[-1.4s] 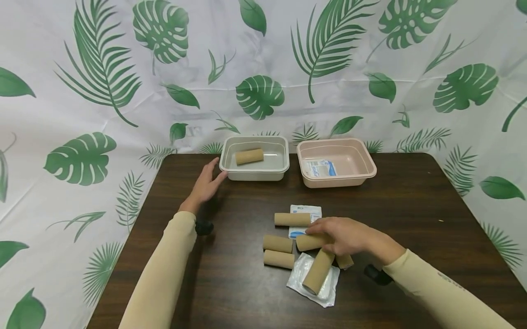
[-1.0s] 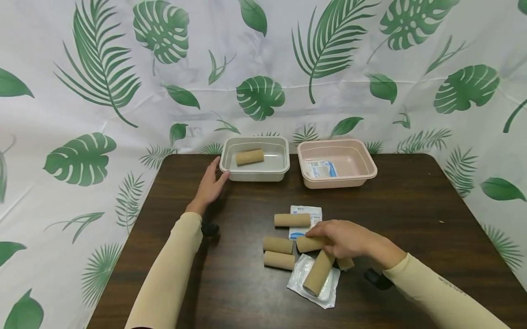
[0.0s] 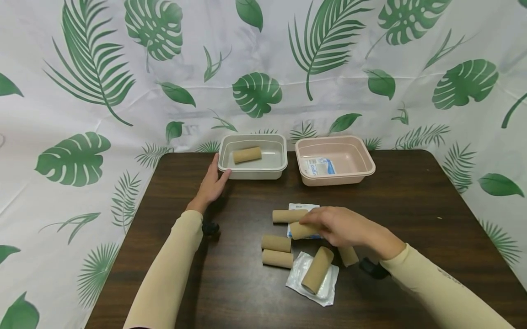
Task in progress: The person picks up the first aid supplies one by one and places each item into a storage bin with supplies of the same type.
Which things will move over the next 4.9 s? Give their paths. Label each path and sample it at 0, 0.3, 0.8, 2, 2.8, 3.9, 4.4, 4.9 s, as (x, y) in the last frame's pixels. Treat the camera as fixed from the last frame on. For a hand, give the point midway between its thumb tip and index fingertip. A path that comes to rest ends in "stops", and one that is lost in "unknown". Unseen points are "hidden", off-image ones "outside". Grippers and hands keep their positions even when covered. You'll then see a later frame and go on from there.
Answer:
brown bandage roll: (307, 229) (298, 209) (284, 171) (256, 161) hidden hidden hidden hidden
brown bandage roll: (347, 253) (347, 253) (347, 253) (347, 253) (347, 253) (347, 253) (339, 240) (333, 238)
right hand: (312, 225) (303, 205) (289, 171) (265, 162) (281, 171) (346, 234) (346, 244) (347, 243)

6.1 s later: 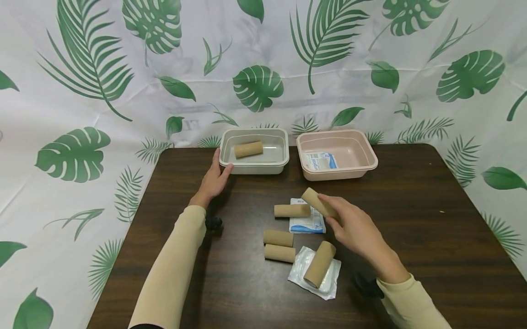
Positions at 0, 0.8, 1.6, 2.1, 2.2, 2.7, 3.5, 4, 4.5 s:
brown bandage roll: (319, 204) (284, 171) (263, 157) (257, 156) (254, 155) (262, 154) stops
right hand: (326, 206) (293, 174) (273, 159) (269, 161) (267, 158) (278, 158) (300, 210) (326, 255) (326, 259)

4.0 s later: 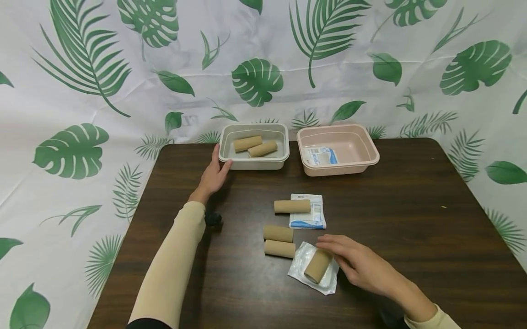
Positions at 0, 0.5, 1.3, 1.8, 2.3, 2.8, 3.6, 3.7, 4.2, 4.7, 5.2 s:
brown bandage roll: (319, 262) (316, 256) (316, 259) (314, 254) (304, 230) (290, 188) (271, 156) (270, 155) (264, 150) stops
right hand: (326, 251) (326, 255) (324, 255) (324, 253) (314, 228) (300, 187) (280, 154) (278, 153) (275, 149) (281, 154) (292, 173)

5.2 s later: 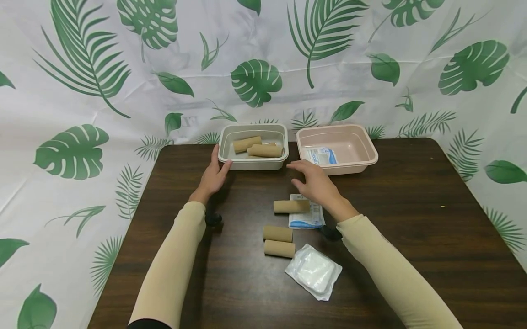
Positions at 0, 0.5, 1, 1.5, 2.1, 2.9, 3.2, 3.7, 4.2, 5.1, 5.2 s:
brown bandage roll: (291, 207) (291, 207) (290, 206) (290, 207) (287, 201) (261, 158) (249, 151) (238, 154) stops
right hand: (291, 173) (300, 203) (299, 206) (299, 206) (296, 199) (270, 159) (258, 152) (243, 154) (246, 160) (275, 193) (278, 202)

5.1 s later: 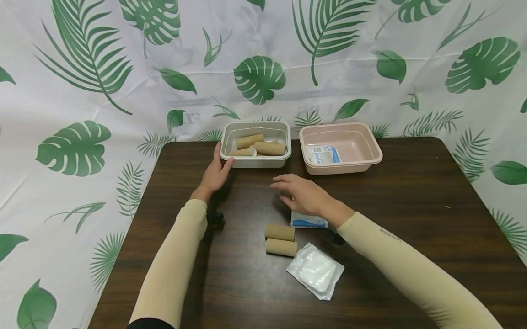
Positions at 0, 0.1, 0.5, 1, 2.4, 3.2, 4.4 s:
short brown bandage roll: (280, 232) (280, 232) (280, 232) (280, 233) (279, 192) (273, 143) (273, 136)
right hand: (278, 192) (281, 201) (283, 227) (282, 232) (287, 193) (280, 146) (280, 144)

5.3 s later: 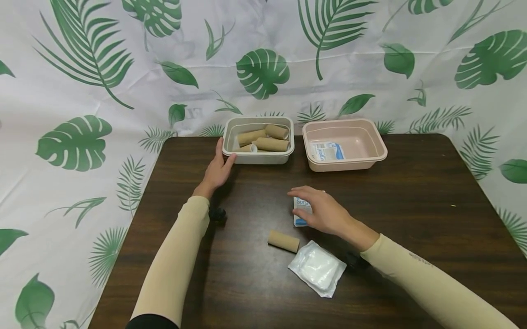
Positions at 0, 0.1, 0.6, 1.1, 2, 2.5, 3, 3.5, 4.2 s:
short brown bandage roll: (283, 241) (283, 241) (284, 240) (283, 241) (282, 243) (281, 232) (276, 195) (270, 156) (245, 140)
right hand: (293, 202) (293, 213) (292, 241) (291, 244) (290, 247) (288, 235) (284, 197) (278, 160) (253, 142)

